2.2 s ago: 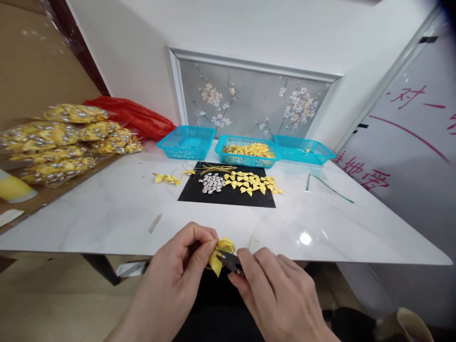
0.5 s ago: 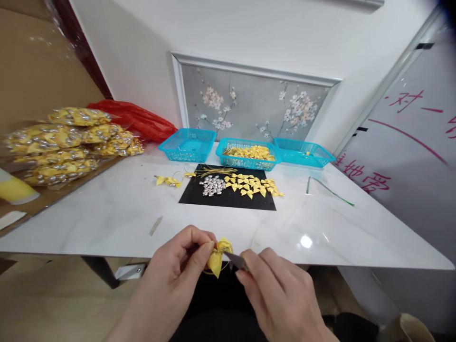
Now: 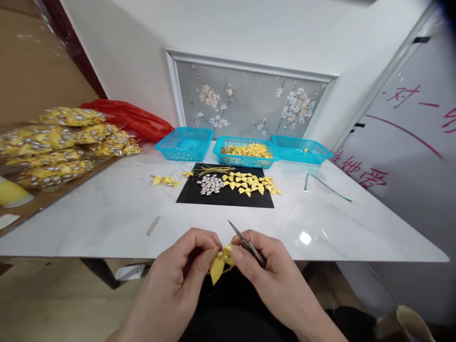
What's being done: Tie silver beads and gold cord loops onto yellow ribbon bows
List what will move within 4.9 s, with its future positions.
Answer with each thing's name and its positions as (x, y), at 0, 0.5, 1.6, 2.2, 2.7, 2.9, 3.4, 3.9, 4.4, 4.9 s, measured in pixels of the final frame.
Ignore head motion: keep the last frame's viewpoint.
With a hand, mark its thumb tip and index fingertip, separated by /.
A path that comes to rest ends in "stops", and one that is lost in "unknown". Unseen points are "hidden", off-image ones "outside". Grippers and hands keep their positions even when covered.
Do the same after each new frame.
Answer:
metal thread snips: (248, 244) (264, 238) (250, 252) (239, 249) (260, 243) (287, 226) (301, 213) (320, 223) stops
yellow bow with gold loop: (222, 261) (234, 240) (224, 240) (219, 242) (216, 243) (214, 239) (225, 222) (229, 221) (227, 230) (204, 226)
left hand: (214, 244)/(217, 258) (218, 245)/(217, 239) (231, 245)/(230, 250) (227, 243)/(227, 255) (220, 240)/(218, 246) (217, 237)/(214, 238) (226, 222)/(225, 223) (229, 219)/(232, 222) (224, 228)/(229, 226) (198, 229)/(204, 225)
right hand: (231, 244)/(231, 259) (247, 231)/(247, 249) (231, 250)/(230, 260) (240, 248)/(231, 254) (238, 251)/(235, 228) (277, 226)/(276, 211) (309, 217)/(304, 215) (254, 235)/(245, 220) (234, 227)/(233, 243) (205, 222)/(207, 236)

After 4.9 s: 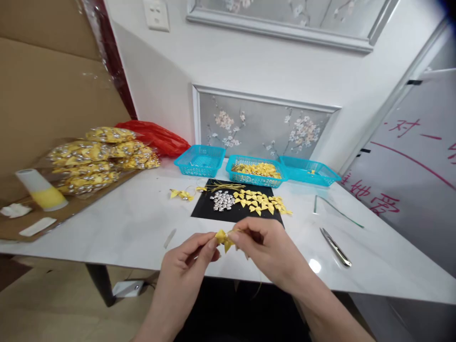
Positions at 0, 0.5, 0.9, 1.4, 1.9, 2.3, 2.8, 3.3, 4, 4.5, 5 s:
yellow bow with gold loop: (224, 238) (190, 208) (183, 205) (187, 199) (189, 192) stops
yellow bow with gold loop: (176, 194) (176, 194) (176, 194) (176, 194) (176, 194) (176, 194) (176, 193) (172, 183) (172, 187) stops
yellow bow with gold loop: (201, 189) (201, 189) (201, 189) (201, 189) (201, 189) (201, 189) (201, 189) (201, 189) (200, 194) (172, 183) hidden
left hand: (221, 240)/(225, 237) (156, 246)/(162, 241) (147, 249)/(156, 247) (149, 254)/(159, 250) (148, 252)/(159, 250) (148, 252)/(158, 251) (149, 252)/(160, 253) (148, 253)/(161, 255) (151, 252)/(160, 252) (150, 252)/(160, 252) (143, 252)/(158, 258)
right hand: (229, 234)/(230, 248) (181, 200)/(187, 199) (183, 193)/(188, 188) (180, 191)/(183, 187) (181, 185)/(184, 181) (175, 189)/(177, 183) (170, 185)/(173, 180) (171, 178)/(174, 173) (197, 184)/(199, 180) (170, 179)/(174, 176) unknown

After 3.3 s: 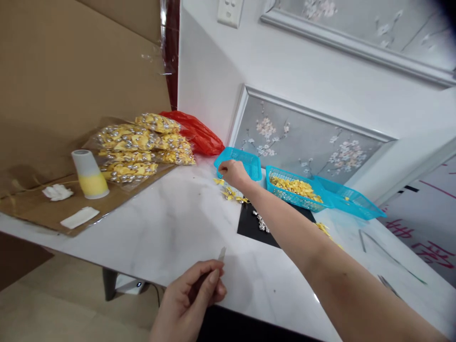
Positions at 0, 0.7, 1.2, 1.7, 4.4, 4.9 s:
yellow bow with gold loop: (242, 200) (243, 199) (222, 182) hidden hidden hidden
left hand: (222, 270)/(225, 271) (227, 269)/(226, 268) (228, 270)/(227, 268) (222, 270)/(226, 275) (321, 299)/(326, 302) (306, 292)/(297, 297)
right hand: (216, 175)/(217, 170) (241, 187)/(242, 182) (220, 178)/(222, 175) unknown

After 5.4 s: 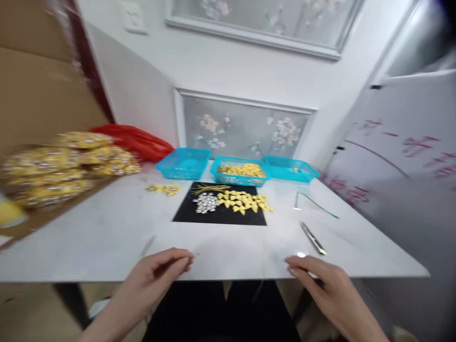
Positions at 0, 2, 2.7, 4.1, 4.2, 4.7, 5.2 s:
needle with thin thread: (285, 260) (253, 229) (259, 234) (264, 255) (263, 254) (257, 248) (265, 242)
left hand: (196, 260)/(199, 262) (155, 209)/(154, 202) (227, 239)/(223, 255) (237, 248)/(234, 255) (233, 242)/(231, 246) (226, 223)/(226, 222) (226, 240)/(226, 249)
right hand: (297, 265)/(286, 262) (253, 225)/(260, 236) (263, 225)/(257, 222) (269, 248)/(271, 269) (267, 249)/(271, 271) (259, 239)/(260, 261) (268, 233)/(267, 251)

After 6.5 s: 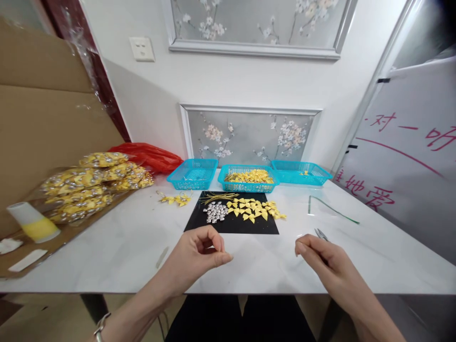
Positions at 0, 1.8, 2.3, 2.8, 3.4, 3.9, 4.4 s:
needle with thin thread: (296, 249) (434, 275) (418, 266) (349, 265) (283, 246) (267, 258) (253, 253)
yellow ribbon bow: hidden hidden (251, 211) (257, 221) (269, 243) (258, 260) (233, 251)
left hand: (232, 257)/(218, 254) (226, 269)/(218, 268) (251, 212)/(250, 205) unknown
right hand: (298, 243)/(304, 262) outside (421, 262)/(425, 257) (357, 264)/(345, 261) (289, 243)/(280, 251) (272, 252)/(263, 266) (267, 256)/(253, 259)

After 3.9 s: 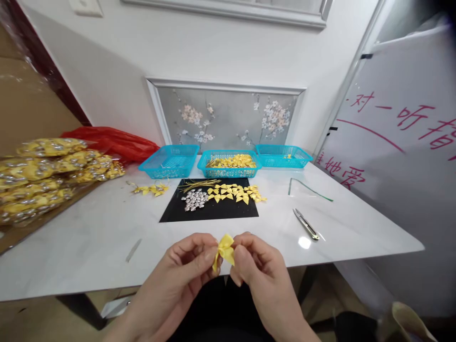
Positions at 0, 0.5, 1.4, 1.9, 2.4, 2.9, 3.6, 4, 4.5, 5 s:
needle with thin thread: (232, 249) (217, 245) (223, 254) (225, 259) hidden hidden hidden hidden hidden hidden
yellow ribbon bow: (223, 252) (204, 243) (212, 261) (214, 269) (219, 274) stops
left hand: (220, 250)/(216, 249) (198, 252)/(201, 238) (205, 260)/(206, 255) (205, 265)/(209, 262) (212, 272)/(218, 268) (211, 273)/(218, 269) (213, 271)/(221, 269) (213, 272)/(220, 269) stops
right hand: (236, 242)/(229, 257) (232, 247)/(216, 251) (233, 256)/(213, 264) (231, 262)/(210, 269) (236, 267)/(214, 276) (236, 266)/(218, 282) (236, 266)/(215, 281) (237, 268)/(219, 283) (235, 268)/(216, 286) (235, 269)/(218, 289)

